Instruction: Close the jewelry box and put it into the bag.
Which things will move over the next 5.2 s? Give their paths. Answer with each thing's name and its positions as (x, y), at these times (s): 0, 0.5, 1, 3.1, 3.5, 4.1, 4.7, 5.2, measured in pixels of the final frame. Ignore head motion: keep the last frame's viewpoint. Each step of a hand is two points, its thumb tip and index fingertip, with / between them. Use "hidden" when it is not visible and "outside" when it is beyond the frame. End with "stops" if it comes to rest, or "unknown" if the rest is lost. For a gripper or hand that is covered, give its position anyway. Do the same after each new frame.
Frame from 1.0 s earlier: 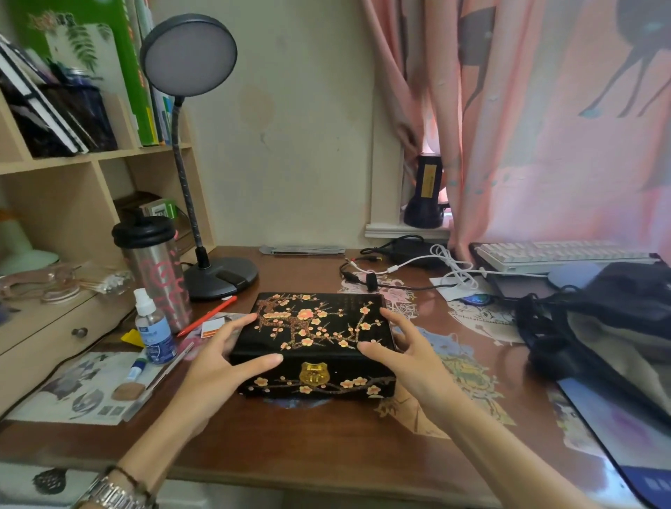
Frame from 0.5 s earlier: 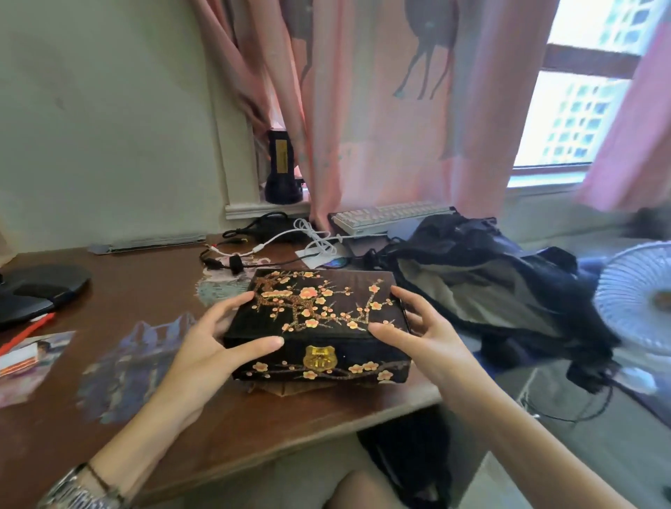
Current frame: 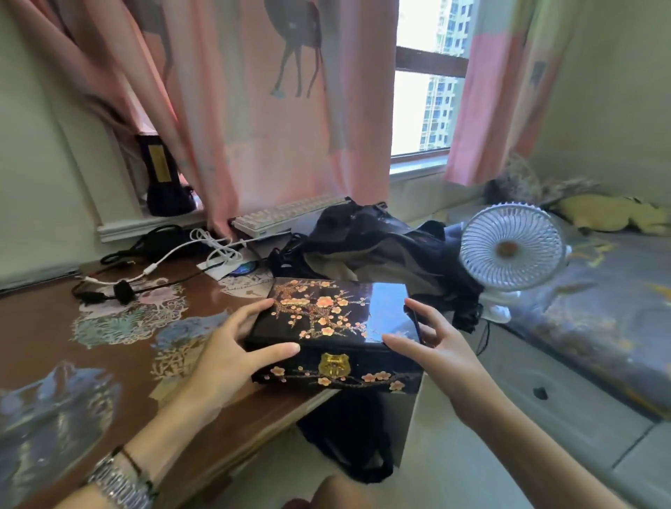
black floral jewelry box: (338, 331) (334, 312) (340, 319) hidden hidden (396, 290) (403, 280) (403, 268)
black fabric bag: (372, 257) (372, 257) (372, 257) hidden hidden (380, 248) (381, 259) (388, 257)
left hand: (298, 352)/(280, 298) (298, 331)/(285, 285) (294, 337)/(290, 289) unknown
right hand: (383, 336)/(400, 294) (374, 325)/(399, 284) (385, 330)/(410, 303) unknown

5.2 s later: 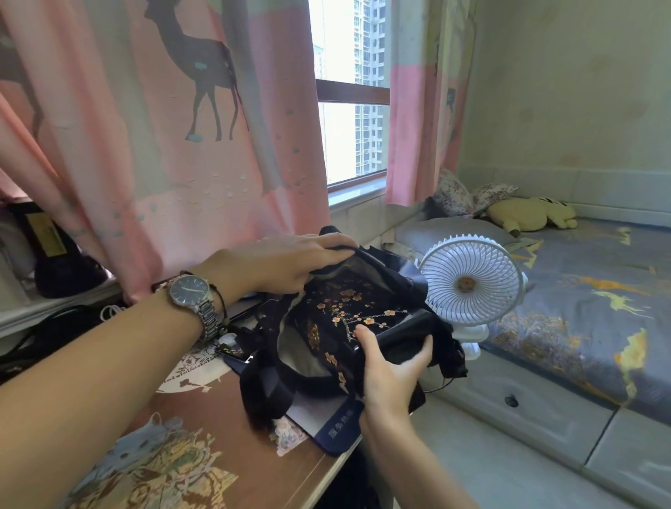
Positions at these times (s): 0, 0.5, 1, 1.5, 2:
black floral jewelry box: (365, 331) (354, 317) (352, 324) (342, 327) (334, 328)
left hand: (309, 265)/(358, 253) (302, 270)/(356, 259) (298, 270)/(356, 262) (302, 272)/(358, 260) (305, 292)/(362, 277)
right hand: (358, 322)/(426, 326) (331, 298)/(397, 326) (315, 355)/(392, 323) (329, 353)/(358, 311) (327, 340)/(359, 301)

